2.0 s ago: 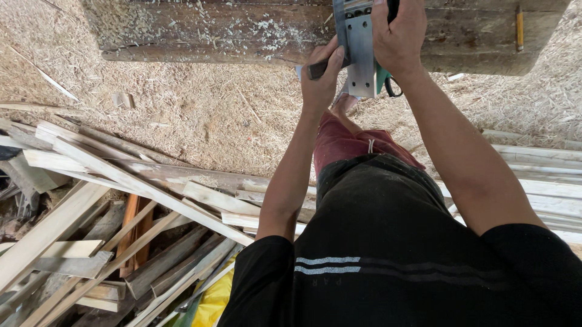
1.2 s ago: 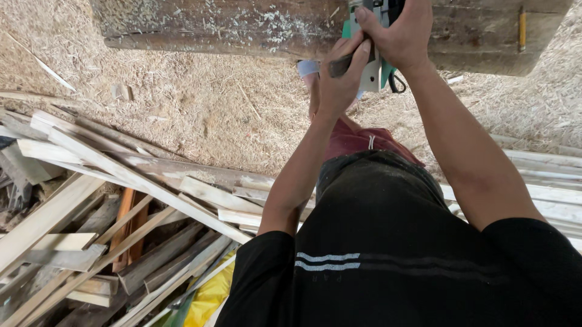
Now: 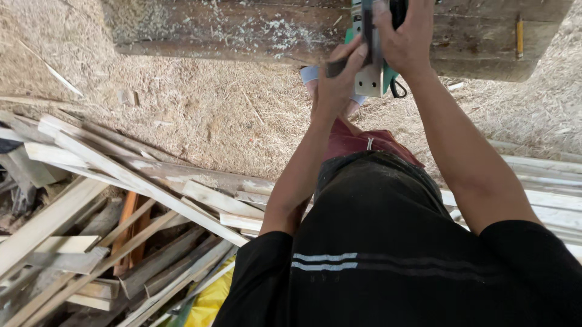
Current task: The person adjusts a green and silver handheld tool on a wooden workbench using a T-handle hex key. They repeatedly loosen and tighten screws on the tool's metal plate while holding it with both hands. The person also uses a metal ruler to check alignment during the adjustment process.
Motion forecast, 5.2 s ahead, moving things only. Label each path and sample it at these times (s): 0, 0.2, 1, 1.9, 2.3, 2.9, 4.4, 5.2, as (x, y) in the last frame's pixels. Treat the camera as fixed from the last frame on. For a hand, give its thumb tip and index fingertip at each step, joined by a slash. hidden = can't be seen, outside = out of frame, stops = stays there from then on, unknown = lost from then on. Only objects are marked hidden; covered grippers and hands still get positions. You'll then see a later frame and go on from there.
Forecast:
green and silver electric planer: (370, 31) (376, 35) (362, 70) (367, 87) (364, 86) (363, 91) (360, 90) (360, 87)
metal try square with dark handle: (367, 23) (327, 15) (307, 28) stops
left hand: (360, 51)/(360, 36) (323, 45)/(319, 32) (320, 72)/(324, 71) (351, 99)/(341, 85) (348, 101)/(331, 86) (341, 79)/(332, 64) (344, 74)/(340, 60) (343, 69)/(339, 57)
right hand: (379, 8)/outside (394, 16)/outside (389, 56)/(396, 45) (402, 70)/(398, 54) (395, 70)/(389, 64) (396, 69)/(394, 60) (381, 80)/(387, 65) (382, 76)/(398, 52)

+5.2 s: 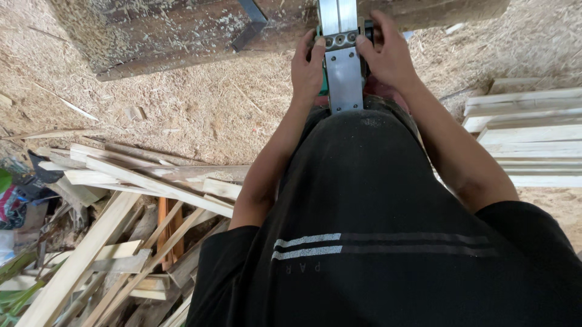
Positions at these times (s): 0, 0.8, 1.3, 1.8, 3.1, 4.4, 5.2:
green and silver electric planer: (342, 56) (342, 49) (344, 50) (346, 56) (343, 42) (355, 36) (354, 34)
metal T-handle wrench: hidden hidden hidden hidden (387, 24) (375, 14) (387, 1)
left hand: (322, 41)/(317, 29) (322, 34)/(317, 23) (322, 38)/(314, 26) (323, 40)/(316, 28) (322, 30)/(310, 20) (337, 23)/(322, 11) (335, 22)/(321, 10)
right hand: (361, 40)/(374, 9) (361, 12)/(380, 13) (353, 31)/(358, 29) outside (387, 44)/(375, 46) (366, 15)/(369, 14) (384, 30)/(379, 26)

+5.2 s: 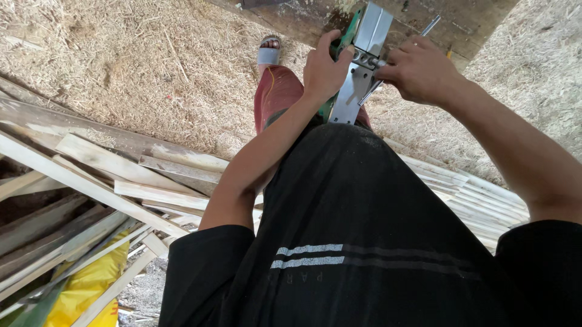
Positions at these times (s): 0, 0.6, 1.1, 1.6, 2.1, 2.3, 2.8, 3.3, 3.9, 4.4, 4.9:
metal T-handle wrench: (397, 62) (392, 55) (389, 60) (388, 54) (385, 44) (378, 52) (382, 58) (385, 48) (375, 56) (382, 56) (384, 51)
right hand: (385, 81)/(380, 76) (383, 84)/(380, 78) (377, 85)/(375, 72) (379, 79)/(370, 73) (383, 68)/(370, 72) (365, 64)/(363, 61) (381, 49)/(372, 50) (386, 68)/(370, 67) (373, 63)/(367, 59) (378, 71)/(371, 67) (378, 65)/(369, 65)

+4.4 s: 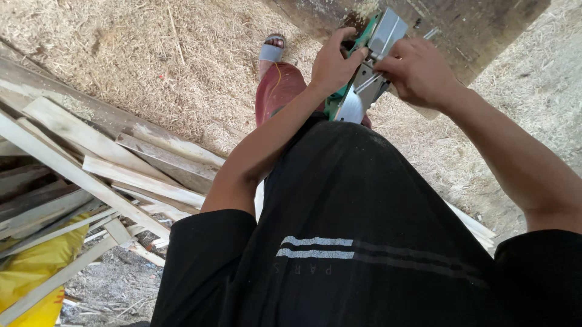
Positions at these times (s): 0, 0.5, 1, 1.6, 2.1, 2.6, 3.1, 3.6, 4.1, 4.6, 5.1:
green and silver electric planer: (366, 72) (369, 74) (371, 79) (340, 85) (360, 83) (335, 65) (362, 72) (361, 67) (349, 72) (353, 78) (363, 62)
metal T-handle wrench: (393, 62) (394, 58) (385, 68) (368, 80) (375, 78) (370, 61) (392, 53) (381, 47) (378, 48) (373, 49) (407, 51)
left hand: (366, 51)/(354, 29) (367, 55)/(354, 31) (366, 58)/(353, 31) (339, 76)/(343, 44) (356, 76)/(357, 52) (332, 57)/(330, 30) (363, 45)/(354, 37) (353, 47)/(349, 32) (346, 50)/(343, 32) (357, 43)/(351, 40) (368, 41)/(354, 21)
right hand: (386, 76)/(380, 71) (386, 70)/(377, 70) (376, 73)/(371, 63) (349, 83)/(347, 75) (354, 81)/(360, 76) (359, 72)/(351, 60) (385, 54)/(385, 46) (375, 57)/(374, 47) (370, 53)/(374, 50) (372, 44)/(378, 35) (402, 52)/(402, 44)

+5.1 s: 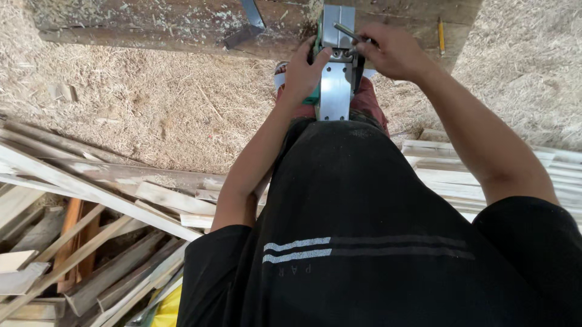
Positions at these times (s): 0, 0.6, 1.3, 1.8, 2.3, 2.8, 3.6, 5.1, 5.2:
green and silver electric planer: (337, 68) (338, 70) (332, 78) (329, 91) (333, 78) (336, 72) (340, 80) (340, 76) (338, 71)
metal T-handle wrench: (366, 43) (358, 44) (354, 58) (379, 62) hidden hidden hidden outside outside
left hand: (328, 51)/(315, 38) (330, 57)/(319, 44) (331, 65)/(312, 48) (327, 68)/(318, 49) (331, 62)/(317, 45) (330, 58)/(318, 41) (333, 62)/(323, 46) (339, 53)/(333, 44) (346, 57)/(337, 49)
right hand: (359, 47)/(358, 39) (358, 60)/(347, 60) (346, 86)/(346, 74) (341, 84)/(345, 76) (383, 2)/outside (373, 15)/(376, 9) (347, 62)/(343, 57) (353, 43)/(359, 51) (363, 41)/(367, 44)

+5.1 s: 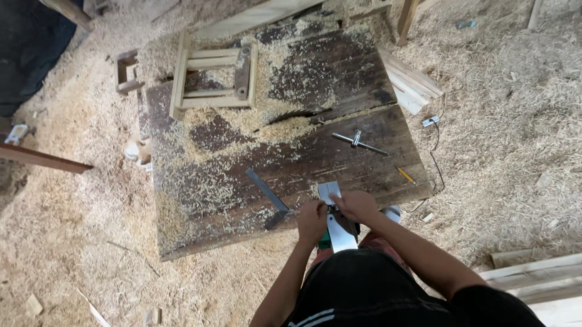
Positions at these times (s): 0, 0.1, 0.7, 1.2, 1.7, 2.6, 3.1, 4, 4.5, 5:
right hand: (337, 199)/(346, 203) (343, 196)/(350, 197) (341, 202)/(341, 205) (343, 201)/(344, 206) (342, 200)/(342, 203) (343, 202)/(342, 206) (346, 203)/(346, 204) (347, 200)/(348, 204) (345, 195)/(347, 186) (338, 192)/(340, 190)

